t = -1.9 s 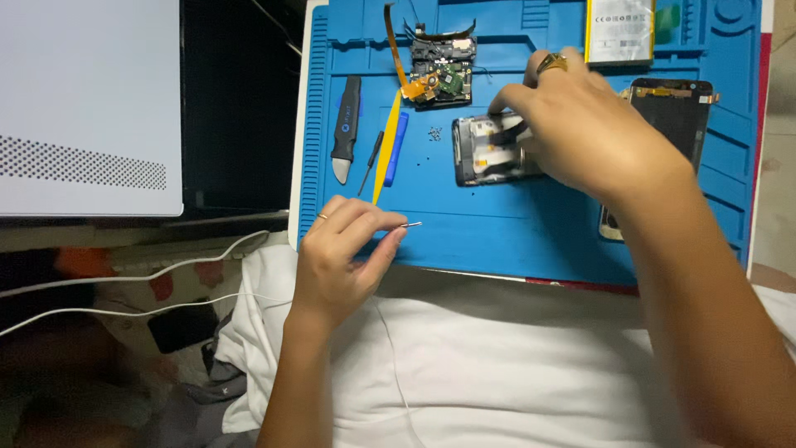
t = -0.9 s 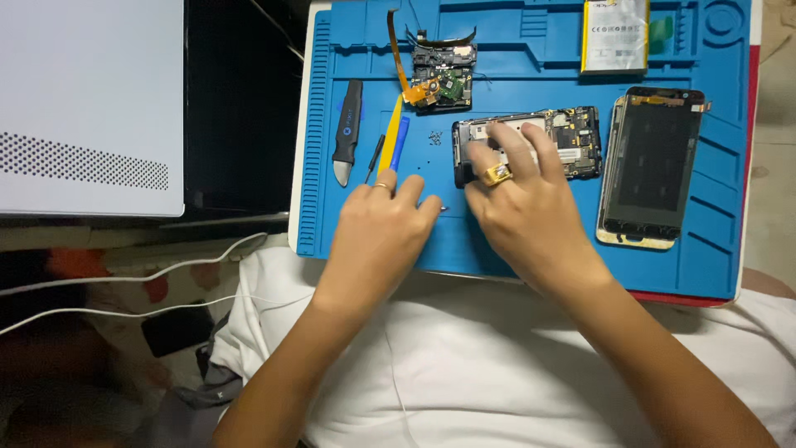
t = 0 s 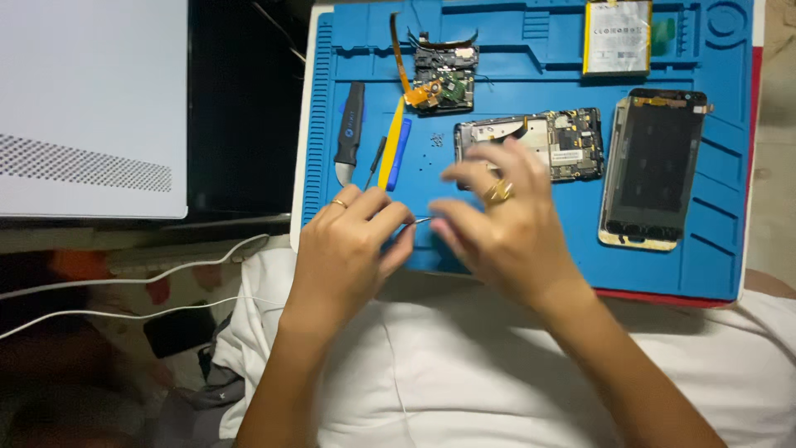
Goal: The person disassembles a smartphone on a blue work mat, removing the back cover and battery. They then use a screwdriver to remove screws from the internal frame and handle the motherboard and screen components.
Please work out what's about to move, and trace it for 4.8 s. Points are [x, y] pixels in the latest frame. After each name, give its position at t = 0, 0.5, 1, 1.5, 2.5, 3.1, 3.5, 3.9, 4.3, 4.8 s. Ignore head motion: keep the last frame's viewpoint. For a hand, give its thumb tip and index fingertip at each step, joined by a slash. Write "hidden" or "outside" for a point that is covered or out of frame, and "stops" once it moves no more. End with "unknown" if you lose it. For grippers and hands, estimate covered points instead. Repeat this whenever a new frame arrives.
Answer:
small precision screwdriver: [415, 221] [427, 215] [433, 189] [460, 182] hidden hidden hidden hidden hidden hidden
opened phone frame with motherboard: [529, 149] [529, 149] [523, 158] [518, 168] stops
left hand: [407, 220]/[401, 224] [428, 215]/[427, 215] [434, 187]/[434, 192] [460, 180]/[460, 184] [469, 180]/[463, 183] [458, 168]/[455, 186] [453, 161]/[448, 186] [463, 170]/[450, 190] [481, 183]/[429, 193] [479, 167]/[446, 183]
right hand: [432, 213]/[440, 207] [472, 204]/[487, 146] [478, 198]/[489, 137] [471, 209]/[489, 151] [470, 208]/[492, 157] [473, 204]/[493, 158] [473, 206]/[492, 159] [475, 205]/[492, 159] [469, 206]/[487, 164] [462, 185]/[474, 183]

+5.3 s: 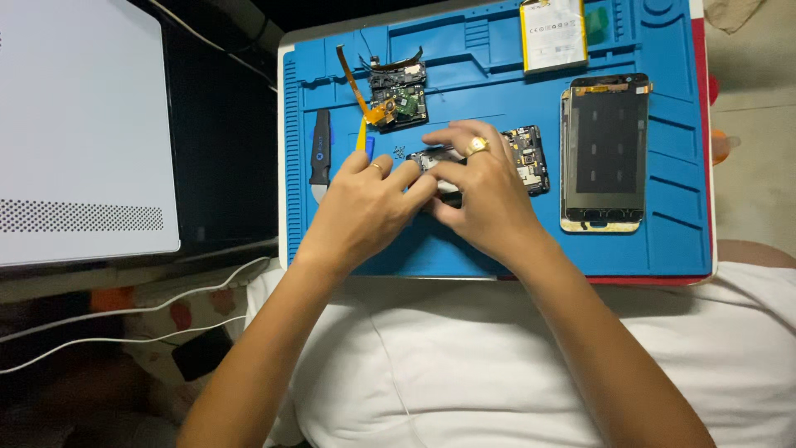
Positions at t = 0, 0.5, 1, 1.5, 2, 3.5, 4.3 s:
small precision screwdriver: hidden hidden hidden hidden [405, 193] [380, 193] [381, 185]
left hand: [428, 190]/[418, 188] [425, 185]/[411, 187] [429, 185]/[413, 183] [430, 185]/[413, 183] [400, 182]/[390, 206] [384, 194]/[379, 202] [381, 188]/[381, 191]
right hand: [426, 197]/[431, 186] [431, 197]/[430, 191] [430, 196]/[430, 190] [431, 196]/[429, 192] [444, 189]/[436, 186] [411, 184]/[426, 184] [423, 171]/[428, 175]

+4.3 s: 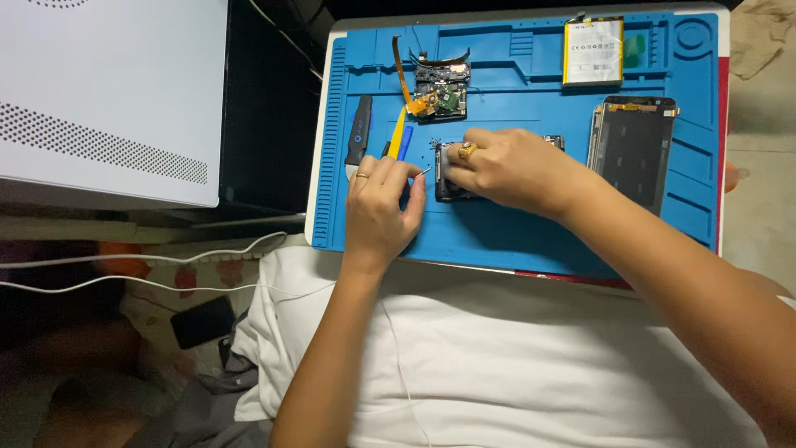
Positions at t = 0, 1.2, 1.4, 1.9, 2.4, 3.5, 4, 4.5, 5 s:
small precision screwdriver: [420, 173] [419, 171] [420, 169] [420, 170] [418, 169] [401, 159] stops
left hand: [420, 175]/[419, 179] [419, 175]/[419, 177] [418, 174]/[417, 177] [418, 174]/[417, 177] [418, 173]/[416, 176] [395, 162]/[396, 178] stops
right hand: [460, 165]/[464, 170] [451, 181]/[455, 171] [457, 155]/[458, 150] [475, 141]/[473, 139] [489, 139]/[485, 156] [435, 148]/[433, 147] [438, 167]/[439, 152] [487, 190]/[479, 131] [436, 181]/[438, 141]

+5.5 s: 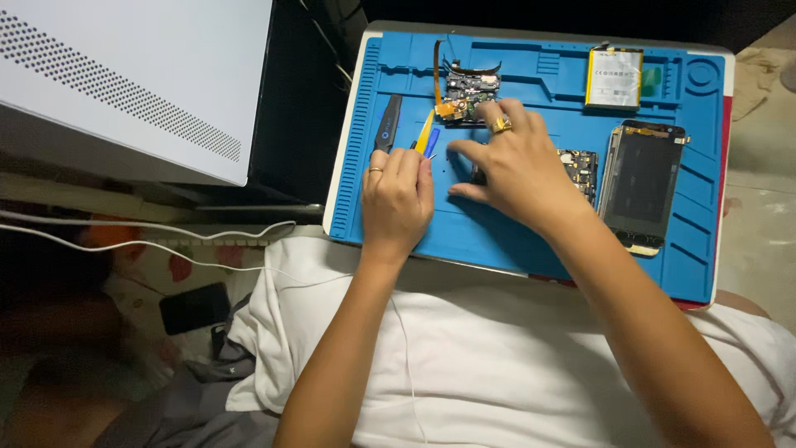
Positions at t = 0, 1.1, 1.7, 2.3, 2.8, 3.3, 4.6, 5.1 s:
small precision screwdriver: [429, 158] [432, 158] [435, 158] [441, 164] [462, 202] [486, 185] hidden hidden
left hand: [425, 160]/[423, 173] [428, 159]/[425, 173] [430, 160]/[428, 172] [441, 165]/[435, 174] [448, 203]/[449, 202] [485, 186]/[491, 183] [482, 176]/[475, 182] [487, 175]/[477, 184]
right hand: [458, 191]/[461, 149] [458, 198]/[458, 162] [462, 203]/[472, 169] [483, 201]/[490, 158] [479, 216]/[487, 191] [491, 204]/[505, 196] [498, 196]/[515, 166] [498, 196]/[515, 168]

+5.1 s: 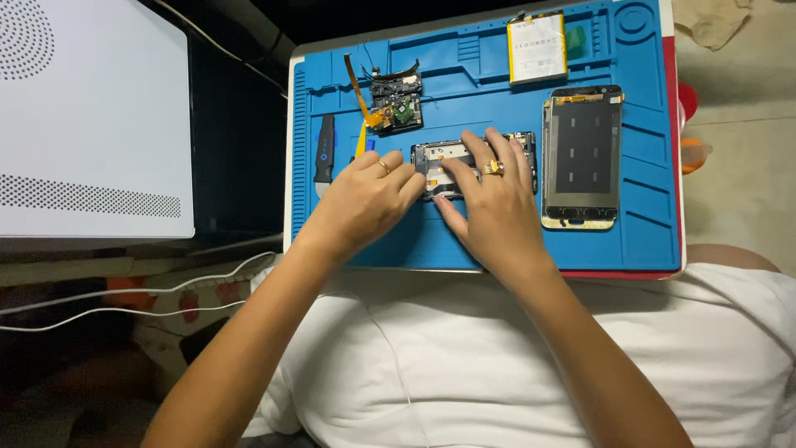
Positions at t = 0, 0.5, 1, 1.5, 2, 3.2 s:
right hand: [439, 196]/[448, 165] [439, 197]/[449, 165] [441, 199]/[448, 165] [443, 199]/[447, 167] [441, 197]/[448, 166] [418, 196]/[427, 183]

